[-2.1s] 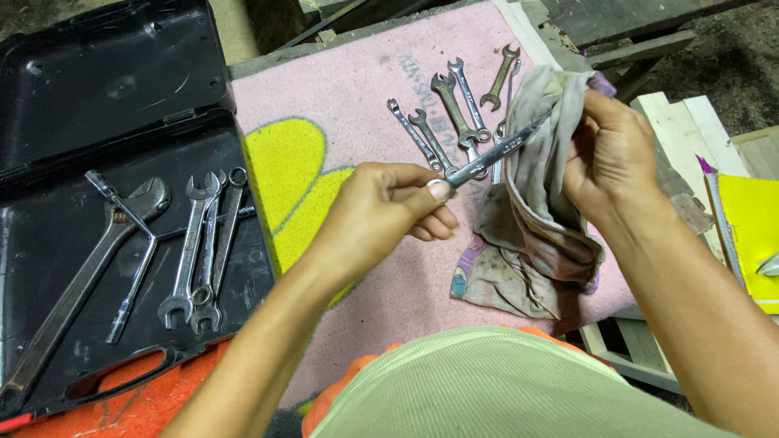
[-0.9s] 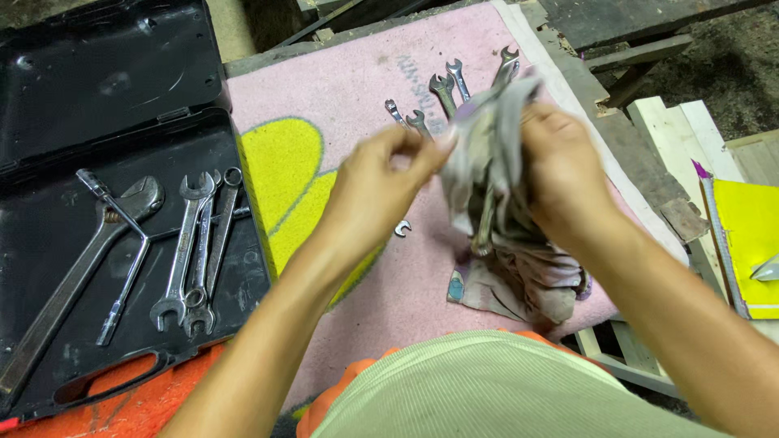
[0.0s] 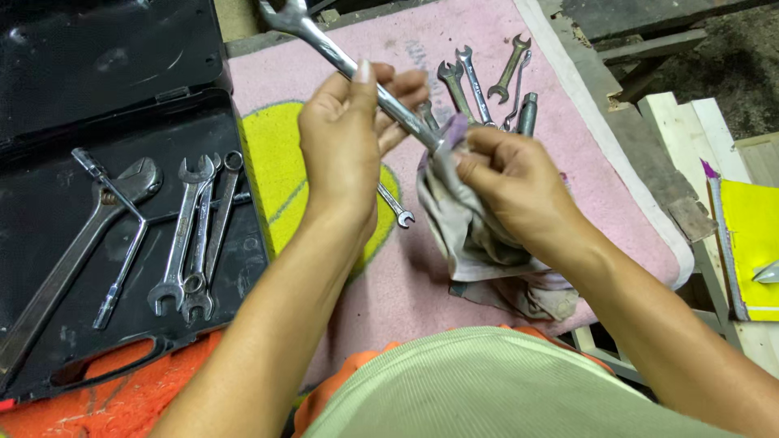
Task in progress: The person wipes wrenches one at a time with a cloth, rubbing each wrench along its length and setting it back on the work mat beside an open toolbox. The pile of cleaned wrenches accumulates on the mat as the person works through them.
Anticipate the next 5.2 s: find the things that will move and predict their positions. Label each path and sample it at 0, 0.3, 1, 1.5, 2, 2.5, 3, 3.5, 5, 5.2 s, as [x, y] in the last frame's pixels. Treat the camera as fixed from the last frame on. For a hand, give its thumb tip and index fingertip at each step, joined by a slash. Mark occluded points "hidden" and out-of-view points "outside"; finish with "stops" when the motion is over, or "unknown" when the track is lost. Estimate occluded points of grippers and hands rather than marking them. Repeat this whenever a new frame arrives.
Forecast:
stained grey and purple cloth: [481, 231] [478, 205] [499, 206] [508, 245] [536, 205] [518, 260] [504, 239] [526, 244] [529, 224] [524, 214]
chrome combination wrench: [365, 83] [385, 108] [401, 101] [402, 82] [495, 133] [411, 116] [381, 123] [381, 100] [498, 183] [507, 162]
left hand: [364, 67]/[392, 76] [365, 93]/[391, 91] [382, 73]/[403, 74] [392, 66]/[422, 64] [427, 191]/[447, 190] [402, 8]/[403, 41] [426, 130]/[432, 137] [419, 113]/[432, 144] [512, 192]/[497, 233] [514, 169]/[498, 219]
right hand: [451, 151]/[441, 153] [493, 110]/[474, 114] [498, 109]/[477, 116] [464, 171]/[445, 166] [575, 59]/[552, 62] [446, 213]/[433, 218] [455, 142]/[452, 148] [440, 181]/[442, 195] [561, 101]/[542, 110] [549, 114]/[514, 128]

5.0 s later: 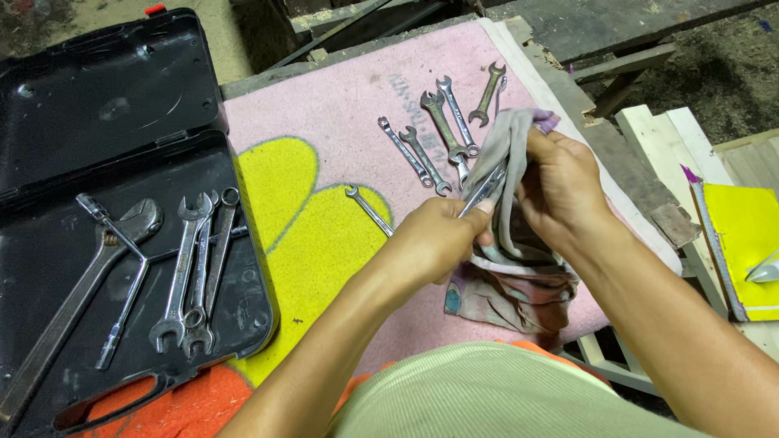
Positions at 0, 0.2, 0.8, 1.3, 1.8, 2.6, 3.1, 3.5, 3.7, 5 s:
stained grey and purple cloth: [511, 237] [504, 228] [482, 224] [482, 217] [472, 255] [470, 258] [480, 260] [500, 263] [495, 265] [501, 263]
chrome combination wrench: [475, 201] [480, 180] [407, 185] [446, 209] [446, 229] [412, 176] [418, 175] [430, 192] [419, 180] [401, 161]
left hand: [489, 208]/[479, 249] [488, 186]/[480, 235] [456, 153]/[443, 190] [464, 177]/[476, 215] [419, 161]/[402, 167] [384, 150]/[373, 154] [380, 154]/[372, 163] [398, 187]/[395, 197] [365, 154]/[366, 161] [359, 168]/[362, 160]
right hand: [526, 120]/[511, 129] [516, 133]/[485, 148] [475, 151]/[445, 166] [473, 135]/[458, 147] [434, 179]/[413, 180] [422, 199]/[410, 207] [427, 188]/[416, 200] [444, 203]/[429, 207] [444, 202]/[425, 209] [471, 192]/[454, 213]

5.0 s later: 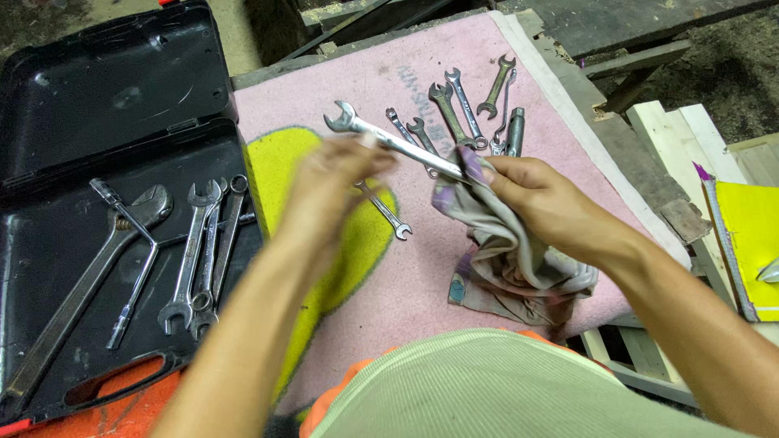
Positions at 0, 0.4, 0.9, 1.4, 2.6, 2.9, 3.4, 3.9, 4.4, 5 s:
stained grey and purple cloth: [511, 249] [501, 243] [515, 274] [528, 238] [516, 262] [507, 233] [506, 212] [498, 216] [520, 226] [552, 204]
chrome combination wrench: [411, 151] [378, 158] [412, 127] [214, 216] [181, 268] stops
large steel combination wrench: hidden hidden [462, 130] [462, 130] [462, 130] [462, 130] [462, 130] [458, 121] [492, 122] [529, 155]
olive double open-end wrench: [452, 119] [452, 119] [452, 119] [452, 119] [452, 119] [452, 119] [447, 88] [433, 125] stops
left hand: [371, 150]/[374, 144] [392, 155]/[410, 170] [422, 112]/[447, 131] [215, 192]/[235, 193] [377, 176]/[388, 142] [427, 148]/[444, 119] [464, 102]/[448, 89] [460, 116]/[450, 112] [482, 125]/[481, 133] [535, 150]/[527, 164]
right hand: [482, 178]/[465, 200] [479, 175]/[472, 174] [426, 234]/[417, 225] [575, 164]/[561, 157] [513, 214]/[520, 196] [509, 159]/[501, 156] [507, 148]/[506, 152] [494, 157]/[497, 159] [554, 135]/[539, 138] [577, 86]/[562, 87]

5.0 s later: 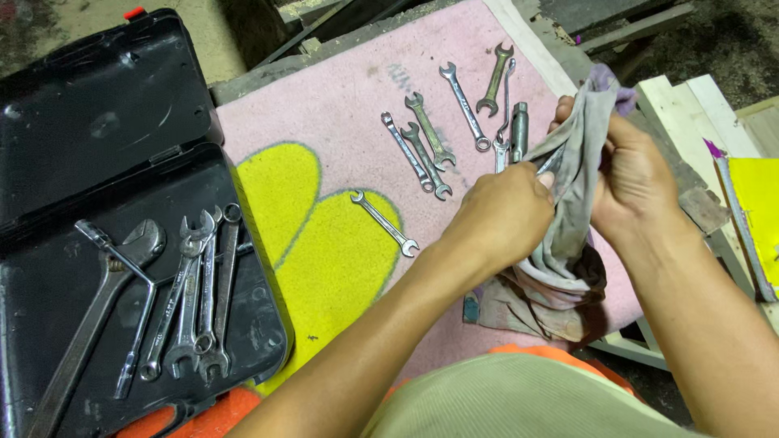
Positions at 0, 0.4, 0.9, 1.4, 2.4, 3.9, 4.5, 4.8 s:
stained grey and purple cloth: [560, 231] [558, 236] [547, 237] [547, 246] [535, 255] [531, 261] [516, 271] [516, 265]
large steel combination wrench: [536, 176] [533, 185] [507, 197] [510, 218] [495, 223] [481, 221] [455, 238] [427, 241]
left hand: [545, 179]/[534, 190] [545, 196]/[528, 212] [513, 198]/[511, 235] [510, 230]/[501, 259] [509, 214]/[515, 243] [483, 242]/[476, 246] [456, 252]/[447, 271] [433, 258]/[426, 281]
right hand: [592, 104]/[574, 103] [609, 102]/[583, 112] [589, 101]/[564, 123] [580, 112]/[559, 144] [579, 115]/[567, 142] [580, 172]/[566, 164] [529, 216]/[518, 213] [530, 194]/[516, 186]

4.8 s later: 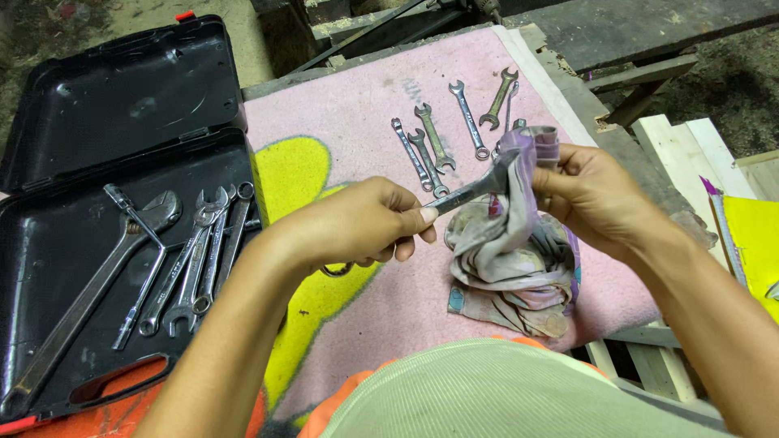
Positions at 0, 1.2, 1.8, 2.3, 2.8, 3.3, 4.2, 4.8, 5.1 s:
stained grey and purple cloth: [514, 243] [496, 224] [486, 238] [486, 240] [516, 246] [507, 260] [531, 223] [515, 246] [528, 206]
large steel combination wrench: [426, 213] [464, 194] [446, 184] [450, 199] [426, 222] [436, 154] [473, 149] [414, 118] [483, 151]
left hand: [429, 220]/[424, 247] [436, 109]/[434, 110] [432, 167]/[428, 163] [446, 190]/[425, 183] [433, 193]/[417, 185] [432, 120]/[410, 118] [378, 158]/[381, 161] [335, 64]/[343, 65] [404, 207]/[411, 202]
right hand: [526, 174]/[513, 168] [490, 142]/[458, 174] [458, 172]/[443, 168] [473, 175]/[450, 161] [439, 238]/[427, 217] [461, 186]/[456, 182] [580, 121]/[560, 121] [511, 166]/[503, 161] [564, 70]/[562, 77]

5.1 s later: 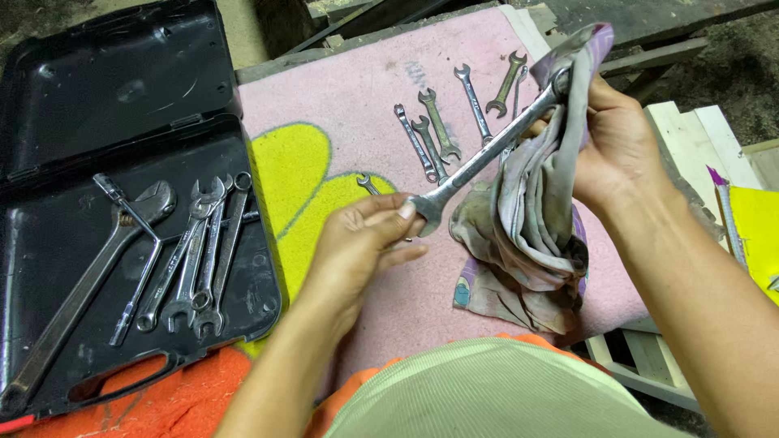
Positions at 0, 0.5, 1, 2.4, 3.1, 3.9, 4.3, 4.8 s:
stained grey and purple cloth: [533, 207] [515, 258] [516, 231] [532, 234] [510, 225] [513, 232] [507, 256] [515, 257]
large steel combination wrench: [489, 151] [410, 162] [416, 131] [452, 141] [517, 93] [526, 140] [477, 172] [432, 151]
left hand: [406, 208]/[413, 202] [336, 82]/[360, 92] [302, 68]/[330, 78] [418, 154]/[395, 162] [508, 115]/[512, 150] [478, 206]/[451, 229] [480, 119]/[449, 141] [363, 95]/[367, 122]
right hand: [575, 65]/[573, 72] [504, 215]/[489, 222] [531, 148]/[503, 143] [555, 111]/[544, 144] [561, 44]/[509, 64] [541, 112]/[522, 108] [480, 154]/[458, 155] [515, 175]/[497, 183]

